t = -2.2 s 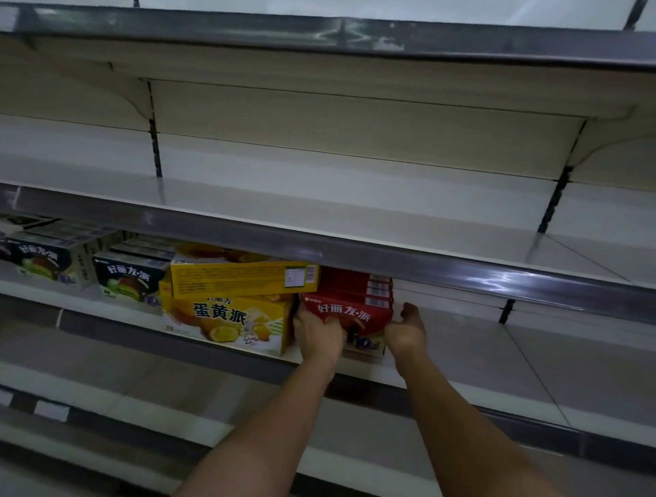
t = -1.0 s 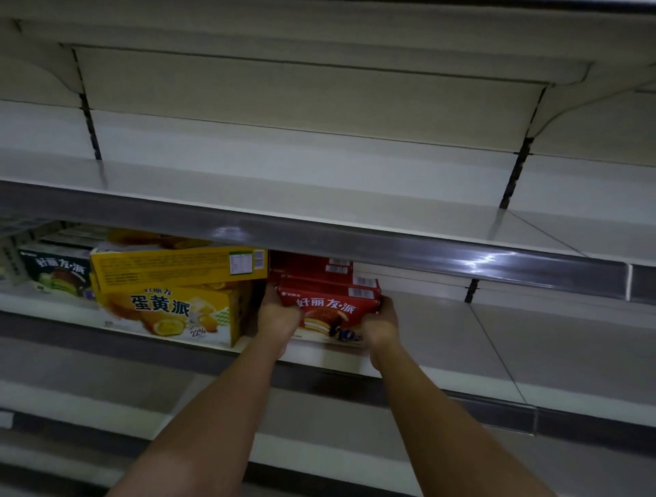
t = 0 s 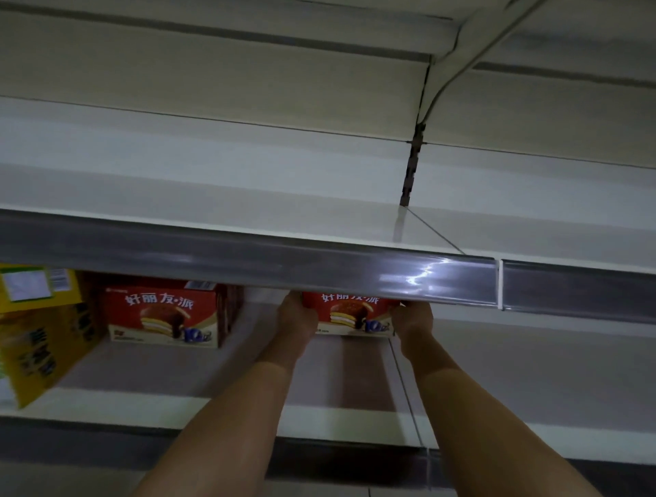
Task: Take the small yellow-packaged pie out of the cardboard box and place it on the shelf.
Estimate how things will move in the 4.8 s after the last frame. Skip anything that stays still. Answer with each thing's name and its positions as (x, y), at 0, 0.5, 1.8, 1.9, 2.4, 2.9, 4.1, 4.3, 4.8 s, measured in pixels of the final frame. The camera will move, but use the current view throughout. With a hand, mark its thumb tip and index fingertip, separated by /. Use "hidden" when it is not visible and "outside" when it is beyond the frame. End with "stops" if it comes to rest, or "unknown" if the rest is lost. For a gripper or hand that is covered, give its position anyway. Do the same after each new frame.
pair of red Choco Pie boxes: (352, 312) (359, 314) (320, 299) stops
pair of red Choco Pie boxes: (164, 313) (164, 313) (169, 310) (170, 309) (194, 316) (335, 329) (377, 319) stops
pair of red Choco Pie boxes: (235, 302) (235, 302) (235, 302) (235, 302) (235, 302) (235, 302) (203, 284) (205, 287) (208, 296)
left hand: (308, 312)/(311, 295) (316, 310)/(321, 296) (142, 304)/(116, 295) (141, 314)/(133, 297) (158, 322)/(159, 303) (285, 340)/(290, 317) (169, 279)/(146, 285) (153, 258)/(142, 271) (170, 286)/(157, 273)
right hand: (395, 305)/(393, 303) (402, 305)/(401, 303) (198, 320)/(225, 297) (187, 316)/(213, 297) (223, 322)/(236, 302) (372, 332)/(379, 313) (241, 300)/(253, 282) (221, 308)/(245, 286) (223, 303)/(229, 285)

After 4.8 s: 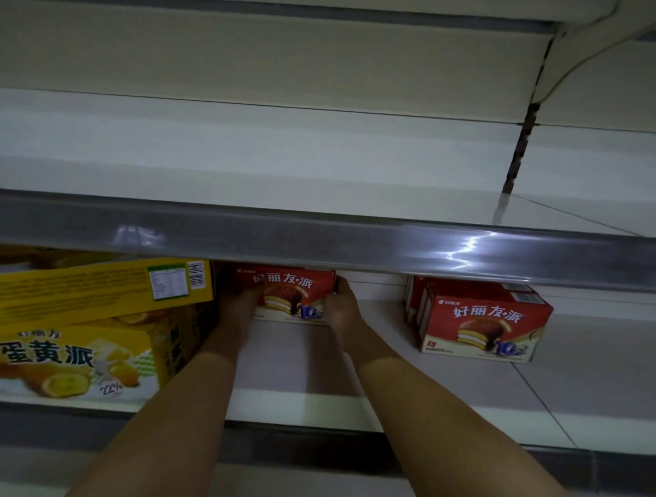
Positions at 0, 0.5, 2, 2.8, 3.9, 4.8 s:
pair of red Choco Pie boxes: (287, 292) (333, 338) (513, 361) stops
large yellow egg-yolk pie box: (97, 290) (97, 290) (97, 290) (79, 294) (325, 344) (300, 291)
left hand: (267, 282)/(249, 270) (309, 339)/(286, 323) (347, 352)/(343, 354) outside (227, 370)/(214, 358) (275, 298)/(261, 276)
right hand: (324, 299)/(323, 281) (378, 334)/(376, 316) (499, 322)/(496, 310) (191, 275)/(174, 280) (417, 371)/(416, 347) (331, 302)/(336, 303)

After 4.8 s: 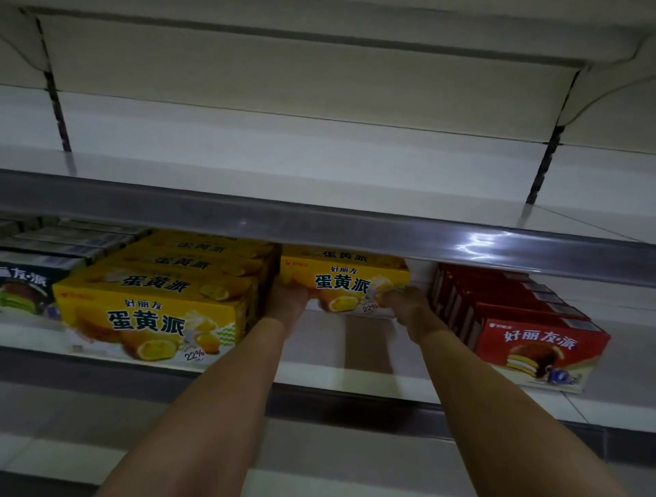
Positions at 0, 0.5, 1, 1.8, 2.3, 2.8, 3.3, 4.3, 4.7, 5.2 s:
large yellow egg-yolk pie box: (343, 283) (338, 286) (334, 294) (340, 275) stops
left hand: (320, 288)/(305, 269) (309, 284)/(298, 275) (313, 304)/(305, 301) outside unknown
right hand: (372, 293)/(376, 294) (366, 285)/(367, 286) (374, 299)/(374, 301) outside unknown

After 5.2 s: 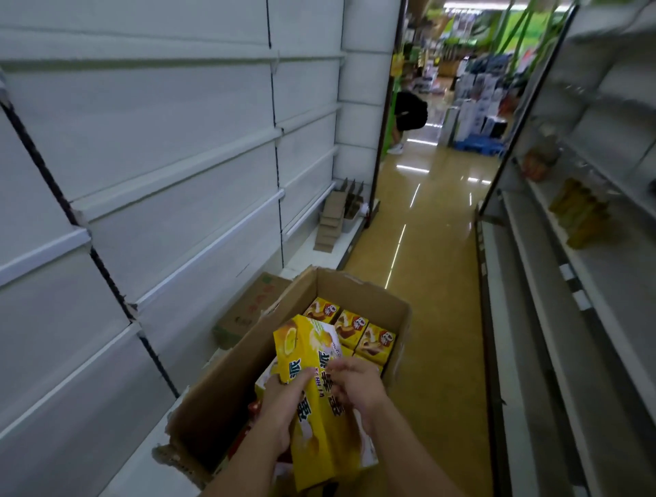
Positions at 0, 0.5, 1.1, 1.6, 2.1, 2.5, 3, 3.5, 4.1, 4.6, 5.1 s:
large yellow egg-yolk pie box: (320, 402) (405, 377) (503, 400) outside outside outside outside outside outside outside outside
left hand: (318, 362)/(301, 368) (385, 324)/(385, 345) (450, 376)/(442, 365) outside/(648, 487) outside outside outside outside outside outside unknown
right hand: (337, 379)/(327, 372) (443, 347)/(411, 358) (601, 447)/(647, 460) outside unknown

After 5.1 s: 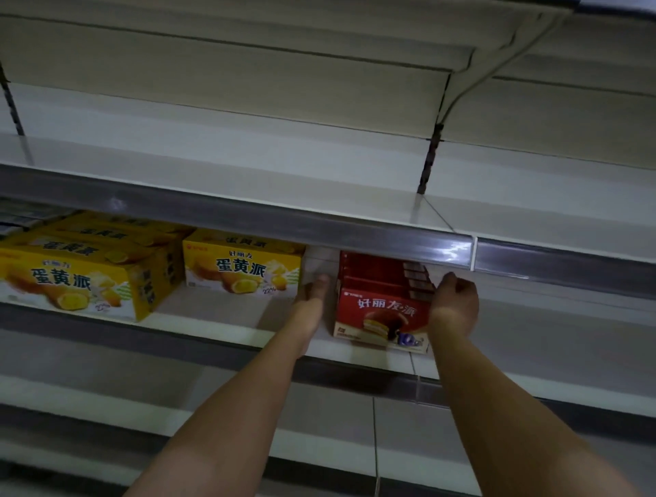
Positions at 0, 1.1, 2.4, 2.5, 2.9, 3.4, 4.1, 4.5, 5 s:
pair of red Choco Pie boxes: (382, 263) (379, 256) (363, 258) (362, 263) (374, 265) (393, 269) hidden hidden hidden
pair of red Choco Pie boxes: (384, 279) (379, 273) (361, 274) (361, 275) (361, 274) (383, 284) hidden hidden hidden
pair of red Choco Pie boxes: (383, 317) (377, 312) (358, 311) (356, 314) (359, 309) (374, 313) hidden hidden hidden
left hand: (322, 273)/(313, 282) (280, 271)/(291, 280) (268, 272)/(285, 287) (269, 274)/(287, 288) (284, 261)/(298, 281) (265, 338)/(281, 358) unknown
right hand: (455, 273)/(445, 285) (434, 267)/(396, 273) (418, 260)/(383, 270) (412, 267)/(383, 276) (417, 276)/(396, 277) (422, 310)/(405, 333) outside unknown

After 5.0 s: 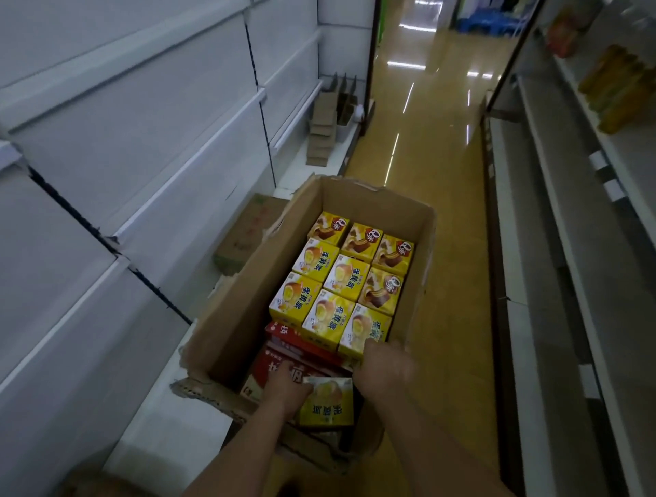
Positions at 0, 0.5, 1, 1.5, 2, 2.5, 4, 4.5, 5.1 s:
small yellow egg-yolk pie box: (327, 402) (320, 400) (317, 398) (304, 380) (305, 295) (380, 301) hidden hidden hidden
left hand: (314, 386)/(300, 370) (306, 383)/(295, 373) (312, 378)/(312, 380) (298, 348)/(301, 346) (306, 274)/(297, 279) (390, 271)/(338, 234) unknown
right hand: (361, 359)/(365, 351) (340, 386)/(344, 377) (333, 385)/(350, 367) (301, 362)/(322, 370) (302, 301)/(312, 315) (389, 323)/(416, 299) unknown

